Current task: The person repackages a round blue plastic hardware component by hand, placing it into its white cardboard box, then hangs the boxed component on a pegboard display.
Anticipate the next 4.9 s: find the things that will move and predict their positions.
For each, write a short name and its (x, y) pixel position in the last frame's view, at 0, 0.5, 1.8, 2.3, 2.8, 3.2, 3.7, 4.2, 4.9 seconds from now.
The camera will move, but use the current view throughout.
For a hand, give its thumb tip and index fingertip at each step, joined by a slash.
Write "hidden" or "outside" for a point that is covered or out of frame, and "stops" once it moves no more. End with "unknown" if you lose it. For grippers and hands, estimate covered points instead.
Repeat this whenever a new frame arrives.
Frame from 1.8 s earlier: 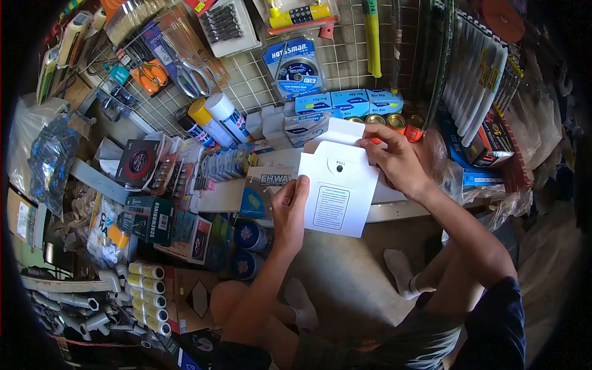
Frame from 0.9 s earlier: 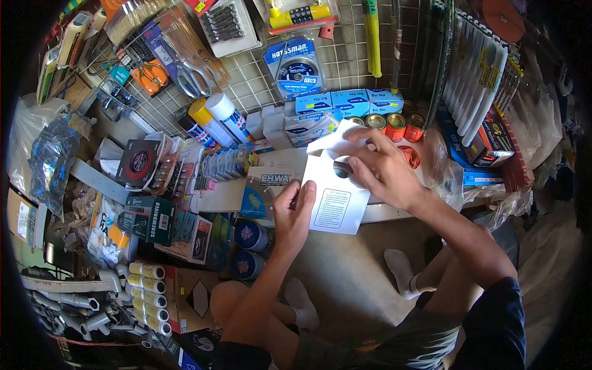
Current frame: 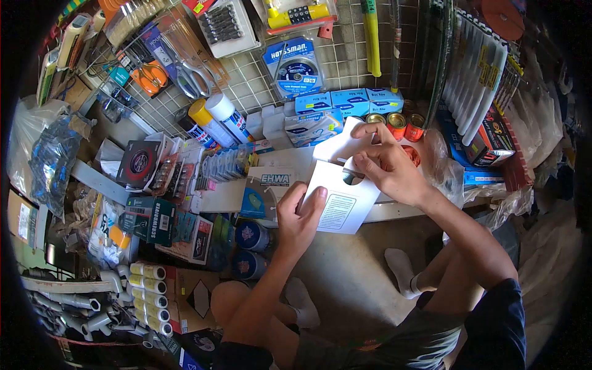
left hand: (323, 191)/(312, 203) (310, 183)/(314, 195) (306, 180)/(316, 186) (318, 182)/(315, 198) (322, 184)/(316, 189) (320, 186)/(313, 189) (317, 188)/(309, 193) (321, 187)/(313, 189) (325, 189)/(316, 175)
right hand: (356, 164)/(350, 162) (365, 147)/(358, 123) (367, 158)/(344, 148) (366, 135)/(354, 136) (364, 144)/(354, 137) (358, 167)/(350, 154) (344, 180)/(344, 155) (349, 177)/(347, 160) (350, 167)/(343, 165)

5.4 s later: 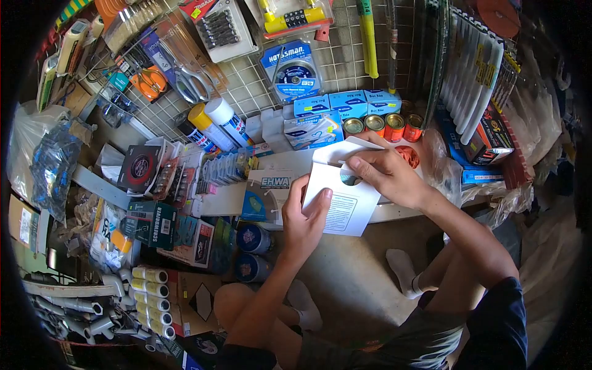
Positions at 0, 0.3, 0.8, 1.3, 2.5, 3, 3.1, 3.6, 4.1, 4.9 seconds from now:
white EHWA cardboard box: (343, 196) (342, 195) (343, 195) (343, 191) (332, 187) (321, 188) (323, 188) (332, 188) (333, 193) (333, 196)
left hand: (328, 191)/(317, 177) (327, 191)/(318, 182) (318, 187)/(317, 184) (315, 185)/(319, 188) (312, 184)/(318, 185) (301, 185)/(308, 185) (303, 186)/(308, 185) (316, 190)/(318, 186) (310, 185)/(291, 162) (311, 187)/(304, 169)
right hand: (353, 167)/(345, 165) (348, 175)/(343, 173) (359, 141)/(353, 117) (361, 147)/(359, 137) (355, 172)/(357, 154) (341, 186)/(343, 162) (346, 171)/(346, 157) (349, 169)/(352, 152) (348, 178)/(340, 156) (341, 183)/(325, 162)

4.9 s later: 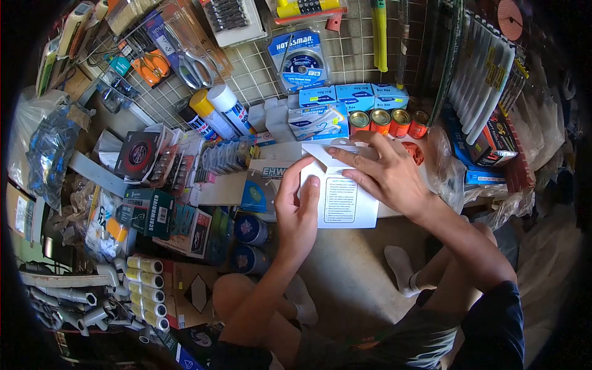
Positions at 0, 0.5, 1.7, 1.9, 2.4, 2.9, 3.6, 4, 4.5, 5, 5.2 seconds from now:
white EHWA cardboard box: (339, 188) (339, 188) (336, 194) (335, 176) (382, 193) (369, 176) (293, 184) (311, 165) (307, 159) hidden hidden
left hand: (317, 178)/(310, 160) (323, 184)/(315, 165) (330, 185)/(325, 175) (327, 193)/(329, 186) (326, 182)/(317, 166) (239, 180)/(233, 175) (279, 167)/(284, 162) (285, 155)/(290, 147) (268, 140)/(278, 136) (290, 147)/(322, 155) (302, 145)/(332, 155)
right hand: (348, 175)/(333, 153) (347, 174)/(341, 139) (350, 170)/(348, 163) (362, 172)/(359, 163) (371, 166)/(380, 161) (367, 153)/(373, 152) (304, 155)/(305, 159) (316, 152)/(319, 139) (329, 163)/(329, 146) unknown

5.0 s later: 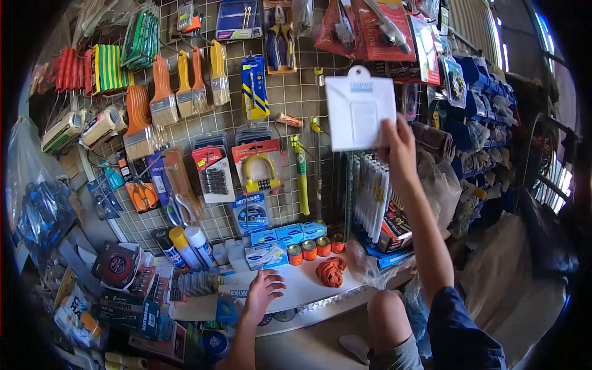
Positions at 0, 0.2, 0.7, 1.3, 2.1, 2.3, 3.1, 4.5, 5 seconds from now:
white EHWA cardboard box: (361, 113) (366, 89) (354, 103) (357, 98) (324, 100) (308, 110) (308, 110) (308, 110) hidden
white and blue EHWA cardboard box: (233, 306) (233, 306) (233, 306) (233, 306) (233, 306) (233, 306) (251, 283) (338, 100) (325, 100)
left hand: (259, 271)/(276, 274) (265, 269)/(282, 273) (263, 270)/(277, 275) (266, 273)/(280, 278) (271, 275)/(280, 279) (268, 295)/(258, 288) (275, 294)/(251, 274) (277, 286)/(261, 273) (262, 294)/(243, 282)
right hand: (388, 120)/(379, 119) (394, 93)/(384, 92) (380, 105)/(372, 105) (387, 98)/(377, 102) (339, 108)/(339, 103) (335, 101)/(335, 84) (280, 298)/(281, 298) (355, 97)/(352, 100) (334, 92)/(333, 92)

